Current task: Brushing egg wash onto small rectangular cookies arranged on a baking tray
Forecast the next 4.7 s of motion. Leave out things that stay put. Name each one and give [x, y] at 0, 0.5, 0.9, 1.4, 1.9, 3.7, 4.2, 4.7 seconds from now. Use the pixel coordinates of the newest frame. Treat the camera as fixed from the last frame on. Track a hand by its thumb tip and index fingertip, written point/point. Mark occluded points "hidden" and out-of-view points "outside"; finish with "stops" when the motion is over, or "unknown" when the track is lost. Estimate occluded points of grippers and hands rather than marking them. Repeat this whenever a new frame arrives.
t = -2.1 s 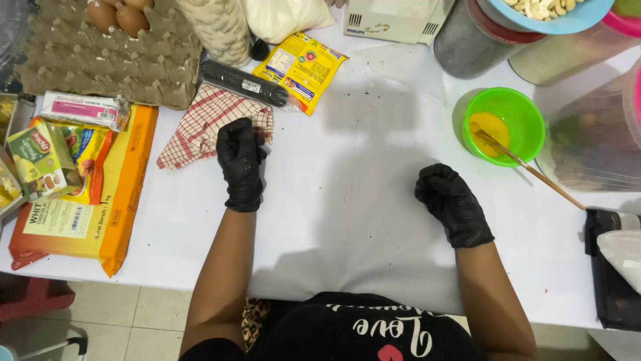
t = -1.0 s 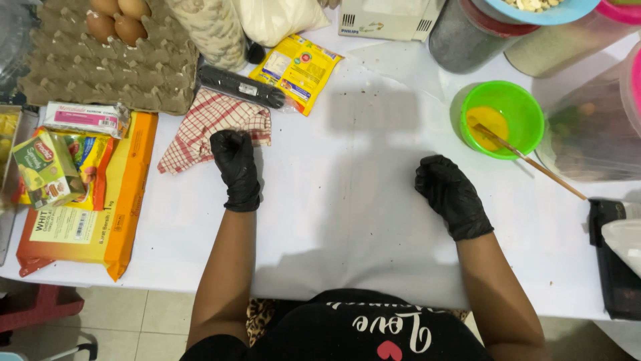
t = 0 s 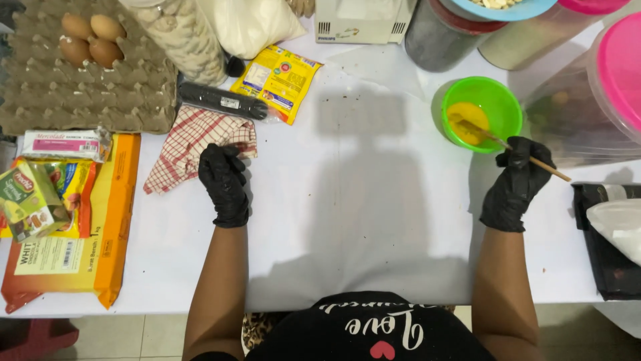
green plastic bowl: [482, 114] [482, 114] [482, 114] [482, 114] [423, 150] [403, 174] [403, 175] [424, 168]
wooden-handled pastry brush: [513, 149] [515, 152] [537, 144] [527, 153] [482, 163] [450, 174] [451, 175] [471, 173]
left hand: [208, 149]/[233, 153] [212, 147]/[233, 153] [242, 145]/[197, 126] [439, 127]/[426, 119] [392, 153]/[386, 145] unknown
right hand: [521, 142]/[523, 148] [514, 148]/[514, 145] [545, 138]/[548, 141] [521, 143]/[517, 144] [484, 159]/[483, 155] [444, 170]/[425, 154] [444, 167]/[425, 154] [467, 167]/[444, 151]

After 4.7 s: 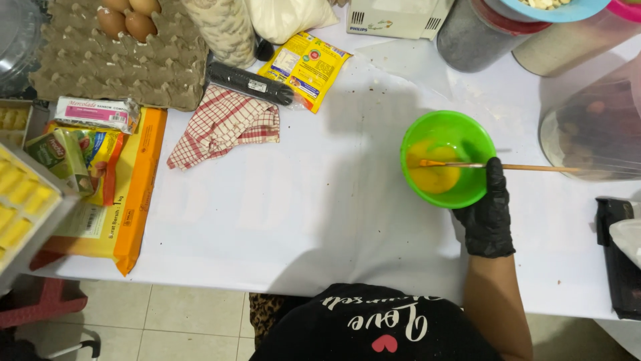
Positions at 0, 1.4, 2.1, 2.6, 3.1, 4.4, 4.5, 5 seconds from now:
green plastic bowl: [448, 158] [506, 136] [504, 135] [505, 141] [502, 140] [510, 141] stops
wooden-handled pastry brush: [496, 166] [543, 156] [541, 154] [541, 159] [540, 159] [567, 152] [555, 148] [556, 168]
metal baking tray of cookies: hidden [374, 181] [385, 185] [391, 201] [391, 200] [378, 188] stops
small yellow packet: [306, 69] [306, 69] [306, 69] [311, 71] [329, 64] stops
right hand: [493, 160]/[470, 143] [542, 147]/[539, 140] [544, 155]/[550, 146] [549, 160]/[549, 149] [545, 162]/[546, 156] [561, 144]/[559, 144] [554, 141]/[553, 141] [547, 160]/[552, 153]

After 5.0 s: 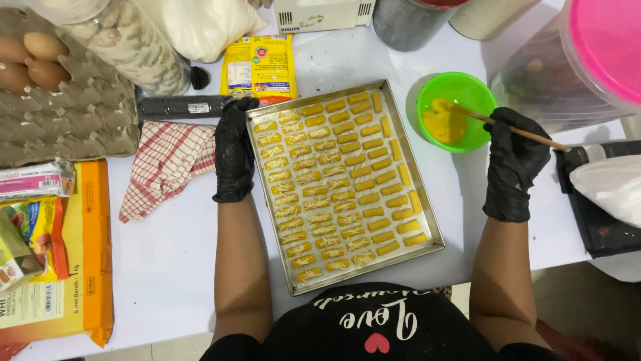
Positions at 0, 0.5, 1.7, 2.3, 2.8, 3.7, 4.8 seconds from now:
wooden-handled pastry brush: [507, 127] [504, 128] [501, 92] [528, 98] [513, 94] [381, 105] [394, 105]
left hand: [239, 108]/[251, 99] [246, 113]/[254, 102] [246, 112]/[256, 102] [245, 114]/[256, 102] [245, 116]/[253, 102] [217, 118]/[243, 86] [218, 115]/[245, 86]
right hand: [497, 121]/[500, 113] [495, 125]/[488, 115] [495, 83]/[497, 84] [533, 91]/[526, 93] [528, 104]/[530, 99] [374, 100]/[379, 100] [378, 102]/[388, 99]

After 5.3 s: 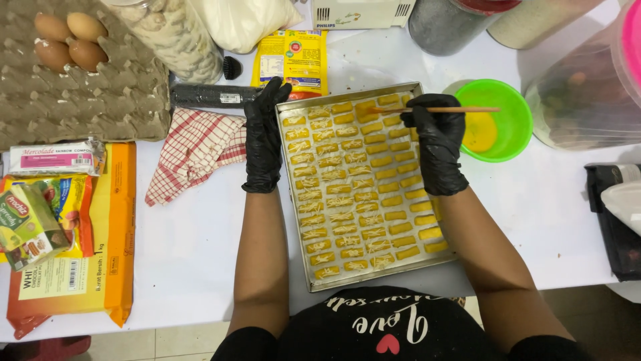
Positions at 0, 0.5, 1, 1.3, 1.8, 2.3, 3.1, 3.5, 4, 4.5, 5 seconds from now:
wooden-handled pastry brush: [429, 109] [407, 114] [401, 115] [400, 115] [407, 114] [419, 111] [416, 110] [412, 110] [437, 98] [428, 105] [547, 107]
right hand: [410, 106]/[420, 102] [394, 117]/[401, 107] [386, 121]/[394, 112] [385, 120]/[393, 108] [394, 119]/[404, 104] [404, 108]/[419, 102] [403, 104]/[415, 102] [399, 105]/[409, 102] [443, 92]/[447, 92] [443, 103]/[444, 103] [571, 101]/[579, 110]

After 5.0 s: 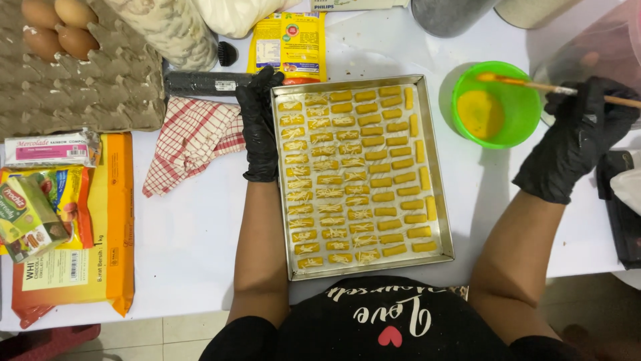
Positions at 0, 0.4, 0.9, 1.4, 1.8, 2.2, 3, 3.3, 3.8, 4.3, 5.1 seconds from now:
wooden-handled pastry brush: [561, 90] [550, 108] [544, 111] [552, 111] [552, 107] [544, 109] [563, 112] [573, 104] [466, 83] [432, 95] [438, 100]
right hand: [587, 83]/[596, 92] [542, 104]/[573, 97] [547, 104]/[549, 117] [561, 102]/[574, 103] [533, 98]/[539, 98] [528, 101]/[535, 98] [554, 104]/[558, 100] [578, 102]/[574, 104] [453, 75]/[457, 77] [421, 86]/[426, 84] [423, 94]/[429, 92]

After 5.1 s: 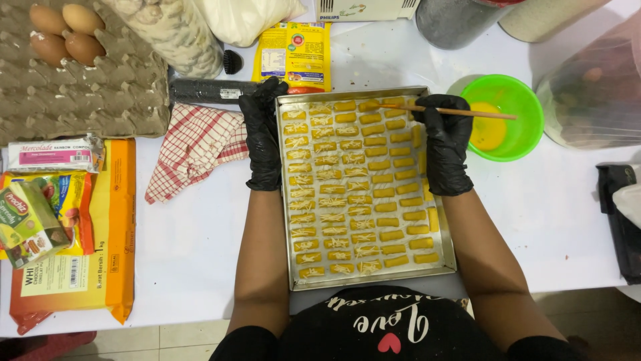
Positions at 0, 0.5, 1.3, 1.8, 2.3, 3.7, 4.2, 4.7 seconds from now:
wooden-handled pastry brush: [441, 110] [451, 112] [448, 114] [439, 116] [445, 112] [445, 110] [446, 127] [441, 110]

